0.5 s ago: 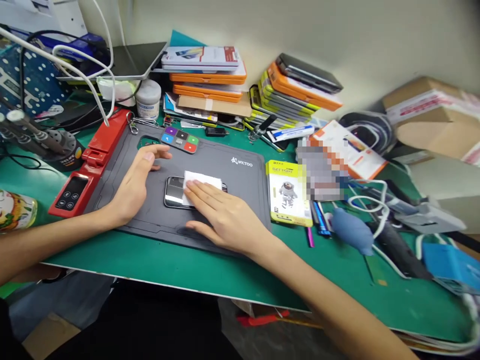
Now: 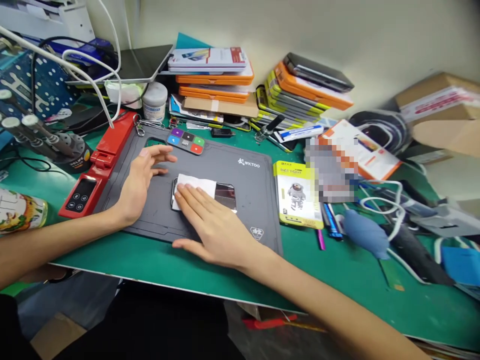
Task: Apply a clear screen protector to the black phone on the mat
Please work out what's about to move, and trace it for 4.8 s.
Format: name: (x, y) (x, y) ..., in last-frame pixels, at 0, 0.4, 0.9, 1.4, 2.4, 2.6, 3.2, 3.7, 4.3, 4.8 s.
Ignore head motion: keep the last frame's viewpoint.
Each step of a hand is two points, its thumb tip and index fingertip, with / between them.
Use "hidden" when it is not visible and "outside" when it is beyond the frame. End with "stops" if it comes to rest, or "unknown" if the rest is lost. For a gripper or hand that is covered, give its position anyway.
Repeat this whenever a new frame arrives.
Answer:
white cleaning wipe: (195, 191) (190, 186) (224, 188) (241, 188) (236, 188) (234, 184) (239, 187) (236, 190) (237, 198) (220, 194)
right hand: (172, 246)/(176, 194) (172, 235)/(172, 188) (223, 217)/(210, 192) (242, 203)/(228, 194) (224, 205)/(224, 189) (230, 202)/(227, 189) (238, 197)/(233, 190) (240, 200)/(227, 192) (234, 211)/(222, 204) (213, 230)/(205, 196)

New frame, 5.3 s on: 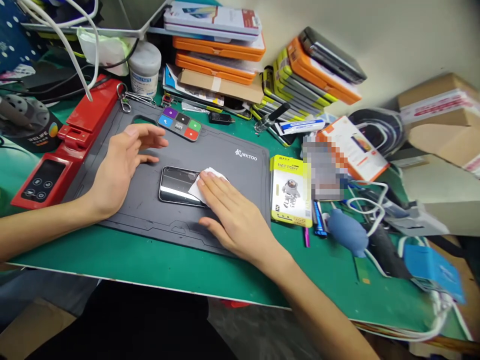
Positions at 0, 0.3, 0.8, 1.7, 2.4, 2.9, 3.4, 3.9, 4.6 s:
white cleaning wipe: (208, 184) (207, 185) (180, 184) (165, 184) (210, 186) (199, 181) (195, 178) (208, 182) (190, 192)
left hand: (135, 124)/(162, 139) (141, 133)/(166, 142) (130, 128)/(160, 139) (129, 130)/(158, 140) (127, 128)/(157, 138) (127, 126)/(158, 137) (130, 128)/(160, 139) stops
right hand: (192, 231)/(191, 185) (194, 225)/(190, 184) (165, 241)/(167, 182) (150, 242)/(155, 185) (208, 205)/(200, 184) (190, 212)/(186, 177) (187, 211)/(184, 178) (184, 215)/(192, 178) (166, 247)/(175, 194)

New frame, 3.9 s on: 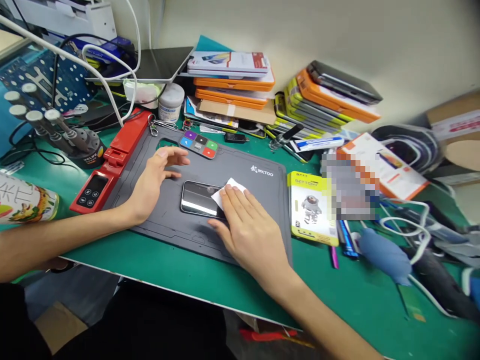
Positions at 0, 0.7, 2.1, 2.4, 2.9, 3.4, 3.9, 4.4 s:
white cleaning wipe: (229, 194) (213, 201) (232, 200) (223, 194) (227, 197) (198, 191) (198, 195) (230, 196)
right hand: (206, 224)/(214, 190) (189, 253)/(200, 204) (220, 233)/(216, 201) (206, 230)/(207, 195) (212, 228)/(212, 196) (174, 239)/(177, 191) (173, 246)/(178, 197) (216, 225)/(208, 196)

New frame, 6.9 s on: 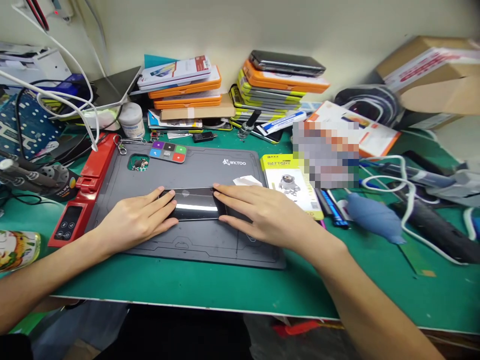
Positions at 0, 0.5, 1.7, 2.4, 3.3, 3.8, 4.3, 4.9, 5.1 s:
left hand: (173, 220)/(179, 207) (173, 220)/(179, 206) (179, 221)/(175, 205) (179, 220)/(175, 201) (177, 217)/(168, 207) (179, 220)/(170, 203) (169, 224)/(167, 179) (167, 221)/(165, 192) (168, 220)/(164, 193)
right hand: (221, 214)/(212, 197) (225, 213)/(212, 202) (229, 214)/(214, 204) (231, 211)/(215, 201) (216, 217)/(214, 177) (217, 216)/(211, 178) (217, 215)/(208, 181) stops

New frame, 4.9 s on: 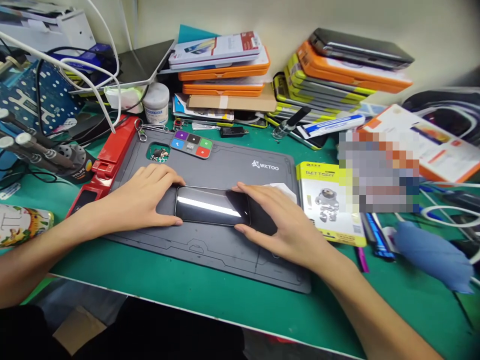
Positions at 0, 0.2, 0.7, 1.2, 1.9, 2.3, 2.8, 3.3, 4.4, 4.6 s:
white cleaning wipe: (283, 192) (283, 192) (283, 192) (283, 192) (283, 192) (283, 192) (283, 192) (283, 192) (243, 204) (239, 203)
left hand: (182, 220)/(182, 188) (183, 219)/(182, 188) (181, 219)/(180, 189) (183, 221)/(179, 190) (182, 218)/(181, 188) (184, 218)/(181, 187) (183, 219)/(182, 188) (183, 218)/(200, 186) (189, 218)/(192, 176) (189, 219)/(193, 177)
right hand: (237, 222)/(235, 183) (236, 222)/(234, 184) (236, 223)/(233, 184) (237, 223)/(234, 186) (239, 225)/(233, 184) (239, 225)/(234, 184) (238, 225)/(233, 186) (234, 224)/(228, 184) (255, 217)/(242, 217) (244, 223)/(232, 221)

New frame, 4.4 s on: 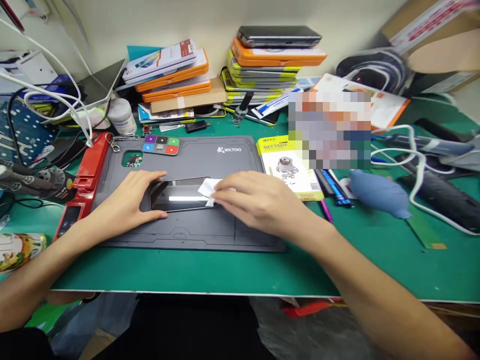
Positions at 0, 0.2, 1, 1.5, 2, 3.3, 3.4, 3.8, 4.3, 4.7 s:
white cleaning wipe: (211, 190) (209, 190) (212, 180) (211, 182) (200, 182) (197, 182) (194, 197) (195, 195) (203, 198) (194, 195)
right hand: (220, 199)/(213, 202) (214, 206)/(207, 207) (216, 196)/(209, 187) (216, 199)/(207, 191) (209, 203)/(198, 194) (203, 210)/(190, 198) (201, 217)/(188, 206) (204, 216)/(188, 211) (206, 219)/(189, 214) (200, 219)/(185, 215)

